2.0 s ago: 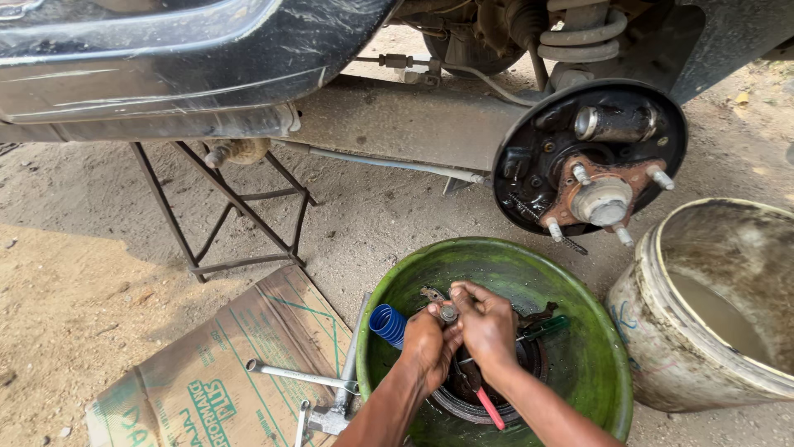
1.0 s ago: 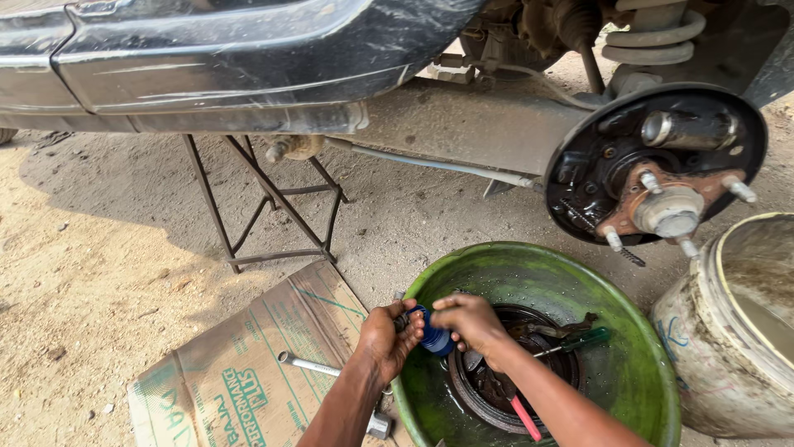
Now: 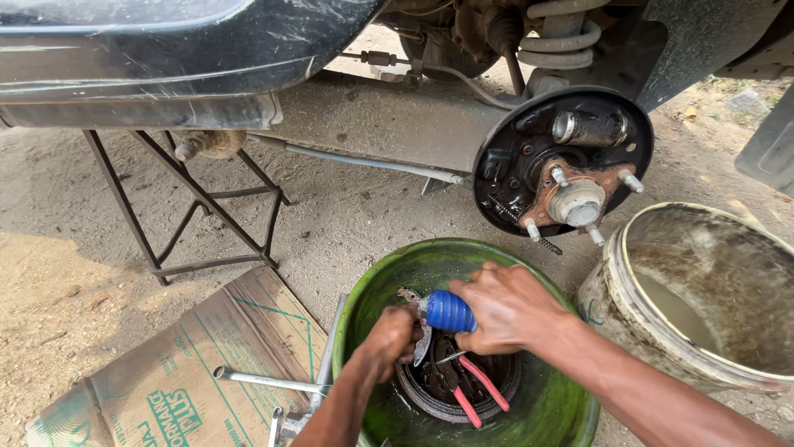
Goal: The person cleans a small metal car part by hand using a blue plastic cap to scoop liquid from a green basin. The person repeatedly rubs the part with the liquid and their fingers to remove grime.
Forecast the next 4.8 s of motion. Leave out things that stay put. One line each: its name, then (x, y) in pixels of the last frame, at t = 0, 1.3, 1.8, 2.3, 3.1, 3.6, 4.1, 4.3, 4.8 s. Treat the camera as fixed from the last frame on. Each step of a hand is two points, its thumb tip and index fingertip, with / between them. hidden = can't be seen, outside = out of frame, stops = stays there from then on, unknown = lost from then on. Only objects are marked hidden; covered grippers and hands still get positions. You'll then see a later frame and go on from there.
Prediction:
blue ribbed plastic cap: (449, 312) (486, 291) (448, 299) (480, 295) (472, 289) (444, 293) (460, 281) (456, 282) (468, 289)
small round metal piston: hidden (414, 312) (412, 306) (413, 309) hidden hidden hidden hidden (401, 293)
left hand: (412, 314)/(426, 324) (429, 337)/(437, 303) (408, 300)/(416, 309) (402, 290)/(418, 308) (417, 298)/(417, 311) (418, 299)/(423, 307) (412, 286)/(394, 286) (416, 303)/(400, 305) (407, 305)/(392, 287)
right hand: (476, 337)/(466, 291) (482, 322)/(489, 270) (479, 320)/(448, 276) (482, 327)/(475, 269) (475, 324)/(469, 267) (474, 312)/(447, 272) (446, 311)/(476, 256) (441, 309)/(473, 256) (453, 314)/(489, 263)

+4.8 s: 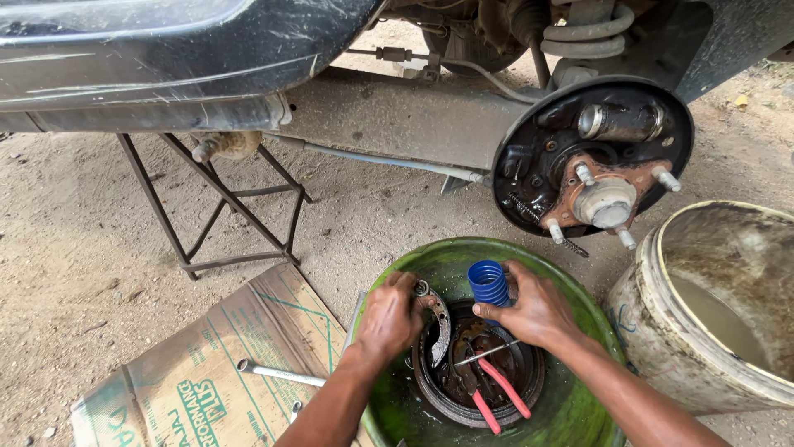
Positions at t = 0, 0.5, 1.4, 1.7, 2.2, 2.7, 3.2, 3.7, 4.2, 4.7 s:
blue ribbed plastic cap: (490, 286) (485, 287) (434, 286) (464, 291) (507, 287) (544, 297) (546, 296) (542, 286) (519, 298) (516, 302)
small round metal piston: (422, 288) (413, 303) (313, 341) (310, 339) (300, 344) stops
green-handled screwdriver: (504, 346) (504, 346) (504, 346) (504, 346) (504, 346) (504, 346) (527, 340) (479, 336) (465, 359) (465, 359)
left hand: (428, 300)/(413, 281) (410, 312)/(413, 295) (303, 350)/(310, 344) (305, 352)/(312, 330) (449, 343)/(453, 334) (484, 380)/(493, 359) (478, 371)/(493, 349) (430, 315)/(438, 313) (462, 329)/(438, 319) (446, 329)/(423, 343)
right hand: (475, 311)/(514, 260) (473, 314)/(505, 264) (432, 312)/(461, 263) (459, 317)/(495, 268) (491, 311)/(516, 275) (518, 318)/(546, 285) (523, 318)/(554, 283) (518, 308)/(552, 274) (500, 322)/(536, 281) (497, 326)/(533, 285)

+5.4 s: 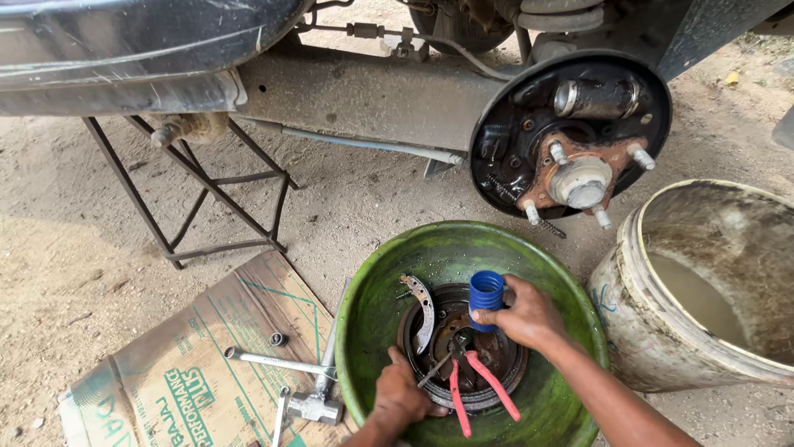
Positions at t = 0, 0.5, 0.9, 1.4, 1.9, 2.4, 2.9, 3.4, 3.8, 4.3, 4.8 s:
blue ribbed plastic cap: (485, 298) (463, 305) (457, 306) (406, 292) (438, 305) (416, 279) stops
small round metal piston: hidden hidden hidden (414, 320) (405, 311) (410, 300) (412, 300) (400, 300) (405, 300) (405, 297) (420, 298)
left hand: (441, 411)/(382, 347) (434, 413)/(386, 340) (385, 323)/(394, 313) (415, 301)/(426, 307) (404, 299)/(412, 297) (399, 290)/(413, 288) (400, 295)/(409, 289) (401, 297)/(410, 294) (406, 295)/(417, 296) (404, 289)/(417, 289) (407, 291)/(420, 291)
right hand: (472, 320)/(507, 276) (458, 327)/(481, 285) (478, 330)/(476, 284) (464, 306)/(439, 268) (467, 324)/(491, 277) (435, 291)/(433, 277) (404, 310)/(397, 281) (405, 312)/(401, 291) (418, 311)/(412, 303) (419, 310)/(412, 297) (428, 296)/(422, 284)

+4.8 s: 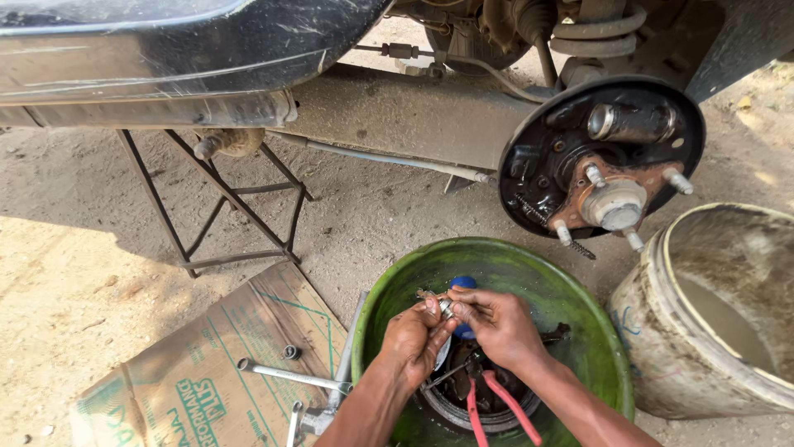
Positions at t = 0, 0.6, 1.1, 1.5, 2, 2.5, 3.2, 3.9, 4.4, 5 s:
right hand: (455, 307)/(448, 294) (462, 309)/(457, 296) (455, 315)/(451, 297) (447, 330)/(443, 313) (452, 310)/(448, 295) (443, 328)/(437, 312) (460, 311)/(457, 300) (445, 328)/(440, 311) (453, 317)/(449, 303) (454, 321)/(444, 312)

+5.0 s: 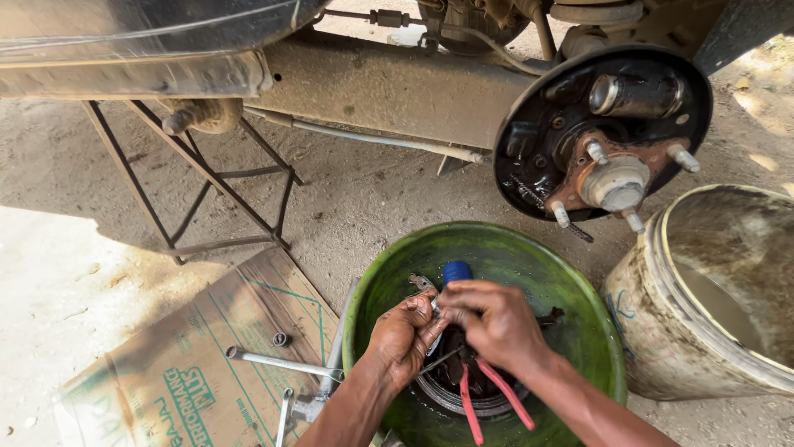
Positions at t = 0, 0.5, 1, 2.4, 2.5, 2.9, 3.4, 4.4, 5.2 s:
left hand: (428, 302)/(437, 292) (423, 291)/(440, 285) (424, 295)/(437, 289) (427, 295)/(435, 295) (427, 297)/(434, 292) (428, 294)/(436, 293) (426, 289)/(438, 296) (429, 291)/(438, 293) (451, 325)/(442, 302)
right hand: (449, 312)/(439, 302) (461, 301)/(458, 283) (447, 321)/(438, 310) (454, 305)/(444, 294) (456, 329)/(438, 318) (453, 317)/(442, 309) (457, 316)/(440, 314) (453, 329)/(444, 311) (459, 300)/(459, 294)

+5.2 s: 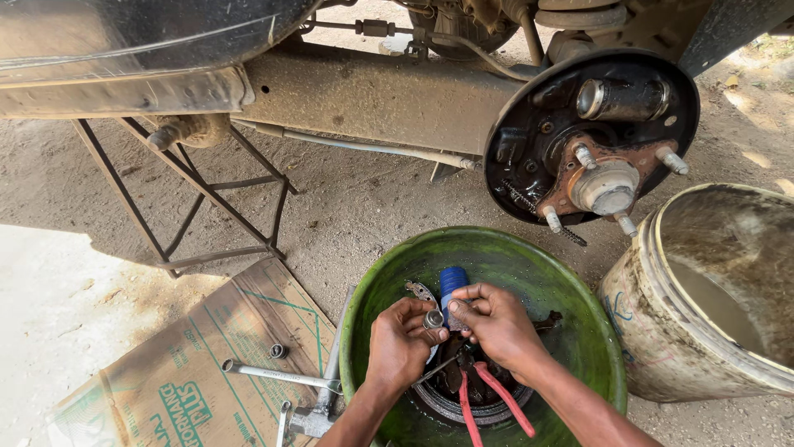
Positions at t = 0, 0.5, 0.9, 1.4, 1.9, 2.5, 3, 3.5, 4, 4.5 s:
small round metal piston: (433, 319) (436, 319) (441, 330) (433, 329) (429, 334) (433, 329) (431, 335) (432, 341) (433, 344) (434, 321)
left hand: (444, 333)/(436, 310) (438, 331)/(438, 315) (436, 325)/(440, 324) (430, 318)/(439, 324) (430, 314)/(436, 336) (433, 311)/(440, 325) (432, 314)/(439, 331) (432, 322)/(440, 334) (430, 324)/(436, 334) (429, 326)/(436, 303)
right hand: (452, 308)/(452, 302) (449, 316)/(450, 318) (452, 323)/(451, 325) (448, 325)/(446, 323) (443, 330)/(440, 323) (450, 333)/(447, 327) (453, 333)/(446, 328) (453, 335)/(445, 331) (459, 335)/(449, 335) (451, 317)/(446, 315)

